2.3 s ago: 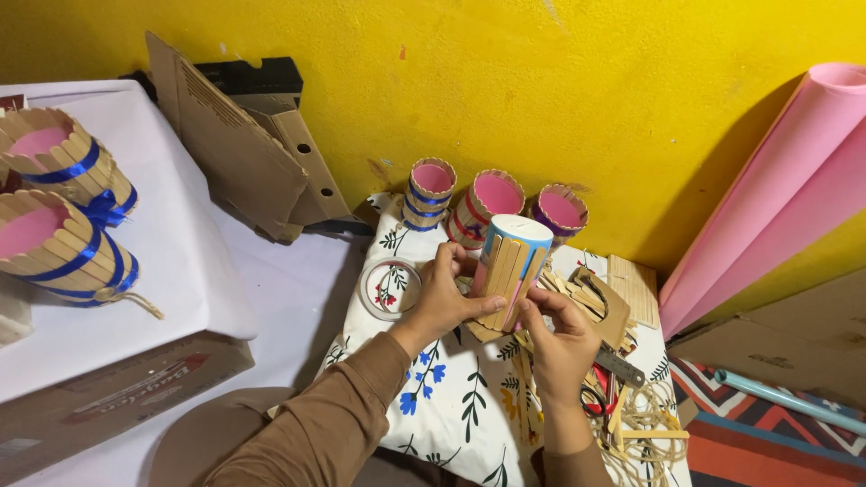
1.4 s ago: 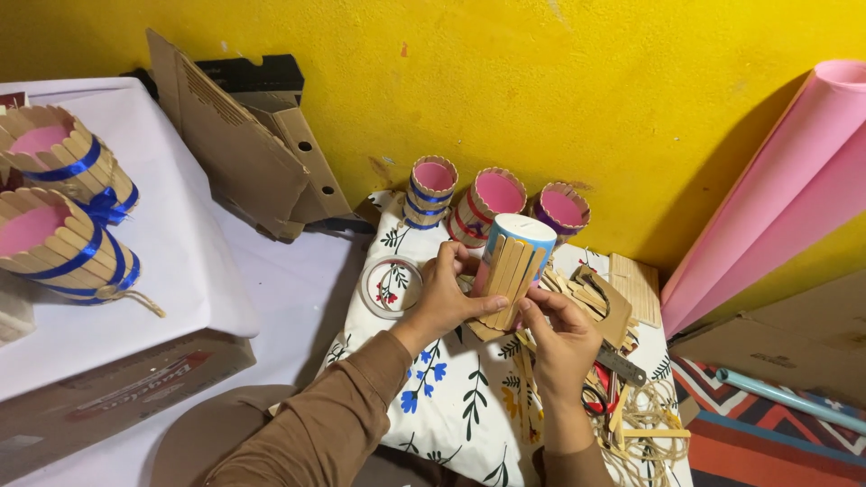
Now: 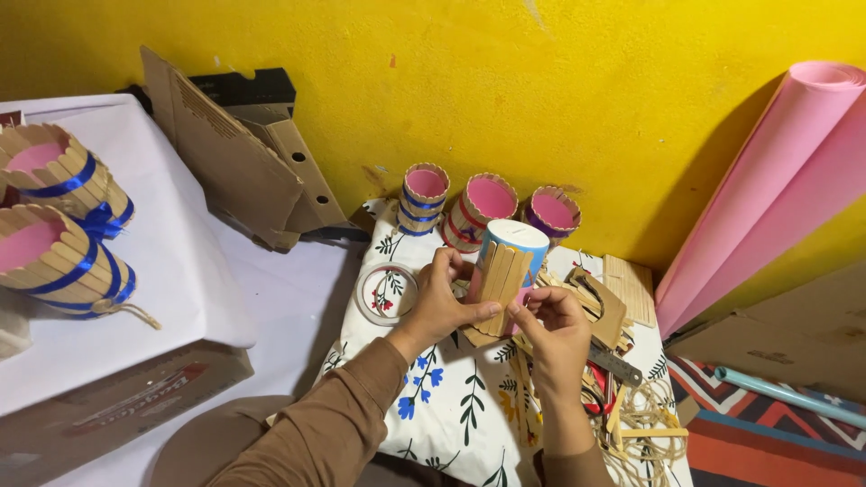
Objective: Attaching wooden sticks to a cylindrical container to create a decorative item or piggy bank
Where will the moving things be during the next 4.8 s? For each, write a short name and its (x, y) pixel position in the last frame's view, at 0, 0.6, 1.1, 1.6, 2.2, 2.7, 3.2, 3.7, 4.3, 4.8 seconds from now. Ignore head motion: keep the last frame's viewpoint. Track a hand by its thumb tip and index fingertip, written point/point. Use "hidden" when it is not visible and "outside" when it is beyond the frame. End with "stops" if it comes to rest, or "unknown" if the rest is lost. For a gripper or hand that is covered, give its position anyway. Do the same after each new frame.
wooden craft stick: hidden hidden hidden hidden hidden (556, 355) (553, 355) (535, 296) (520, 290) (519, 292)
right hand: (506, 304)/(531, 296) (497, 324)/(561, 267) (496, 330)/(554, 265) (497, 330)/(549, 265) (537, 316)/(535, 282) (555, 306)/(553, 286) (548, 357)/(555, 349) (534, 298)/(544, 283) (513, 294)/(521, 279) (511, 295)/(520, 281)

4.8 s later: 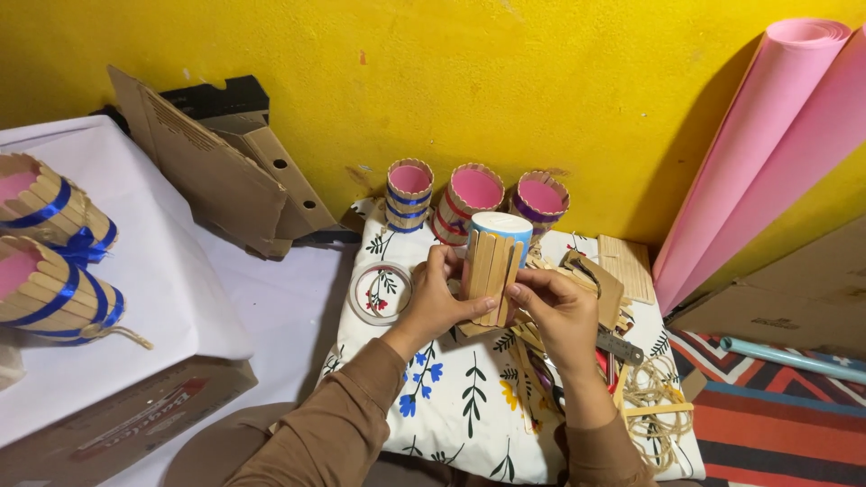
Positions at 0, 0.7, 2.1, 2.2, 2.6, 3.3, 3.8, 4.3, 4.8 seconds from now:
right hand: (502, 288)/(510, 274) (507, 287)/(514, 275) (502, 290)/(511, 280) (504, 290)/(512, 281) (501, 290)/(510, 279) (500, 310)/(512, 272) (503, 312)/(513, 272) (501, 305)/(519, 268) (493, 315)/(559, 239)

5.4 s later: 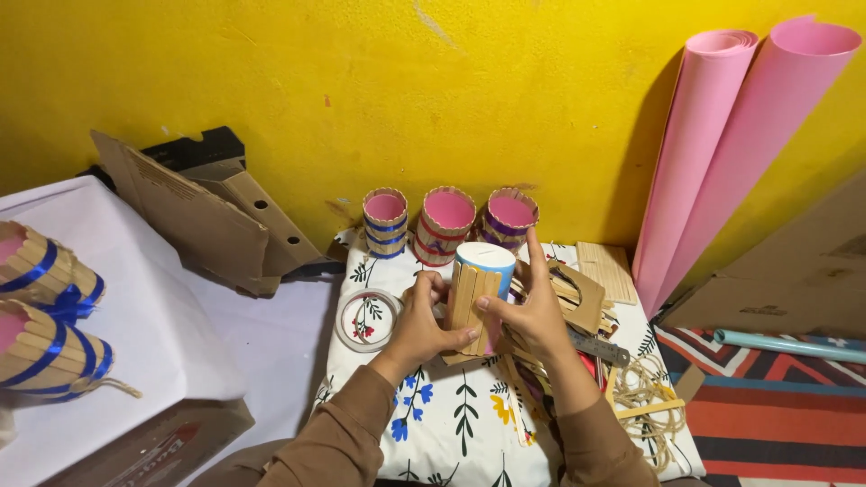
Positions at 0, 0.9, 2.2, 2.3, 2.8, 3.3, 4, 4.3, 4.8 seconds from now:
blue and pink cylindrical piggy bank: (478, 299) (477, 288) (465, 277) stops
wooden craft stick: hidden hidden (516, 333) (519, 327) (554, 320) (554, 306) hidden hidden hidden
wooden craft stick: hidden hidden hidden hidden hidden hidden hidden (506, 343) (488, 326)
left hand: (468, 337)/(434, 288) (483, 341)/(450, 273) (469, 320)/(435, 268) (470, 318)/(435, 269) (471, 319)/(433, 270) (471, 322)/(433, 272) (470, 322)/(432, 271) (470, 322)/(434, 272) (479, 324)/(436, 274)
right hand: (477, 301)/(535, 224) (471, 298)/(553, 214) (521, 334)/(522, 326) (524, 327)/(524, 319) (543, 295)/(545, 286) (552, 296)/(547, 291) (537, 330)/(539, 323) (523, 354)/(524, 344) (507, 296)/(512, 280)

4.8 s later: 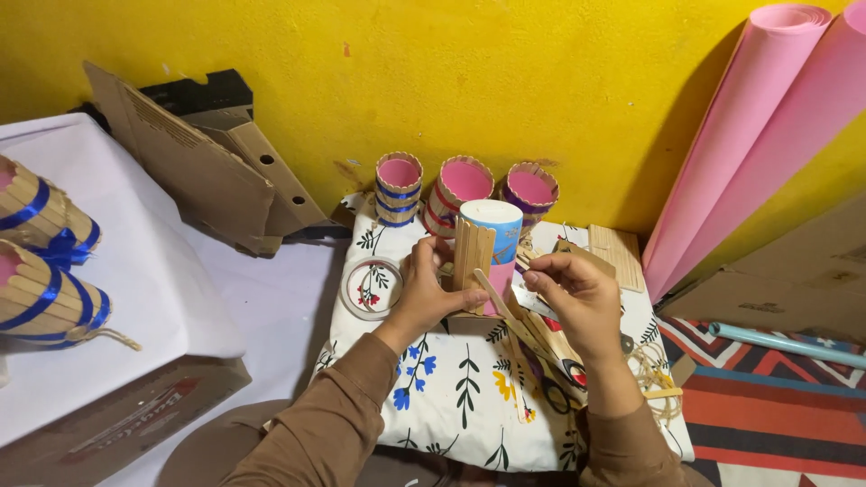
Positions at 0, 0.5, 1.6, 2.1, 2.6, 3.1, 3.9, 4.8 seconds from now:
wooden craft stick: (502, 306) (494, 302) (496, 273) stops
right hand: (524, 277)/(531, 261) (497, 316)/(504, 313) (491, 286)/(499, 271) (490, 286)/(501, 271) (489, 286)/(500, 273) (493, 284)/(503, 273) (480, 286)/(506, 274) (489, 293)/(534, 230)

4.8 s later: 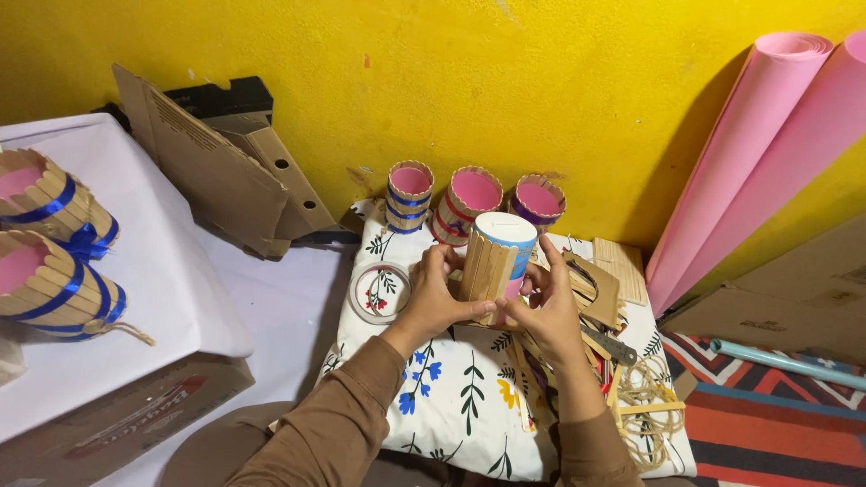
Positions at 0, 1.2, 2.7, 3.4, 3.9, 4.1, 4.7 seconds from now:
blue and pink cylindrical piggy bank: (497, 266) (502, 276) (499, 256) (505, 283) stops
wooden craft stick: hidden hidden (572, 278) (625, 311) (590, 319) (558, 317) (519, 303)
left hand: (495, 314)/(454, 263) (504, 325)/(471, 258) (499, 297)/(475, 247) (498, 330)/(485, 268) (498, 332)/(480, 269) (496, 318)/(478, 269) (496, 316)/(476, 278)
right hand: (498, 302)/(544, 241) (499, 313)/(554, 252) (580, 281)/(584, 276) (632, 307)/(668, 292) (592, 316)/(600, 307) (558, 316)/(565, 307) (518, 300)/(533, 281)

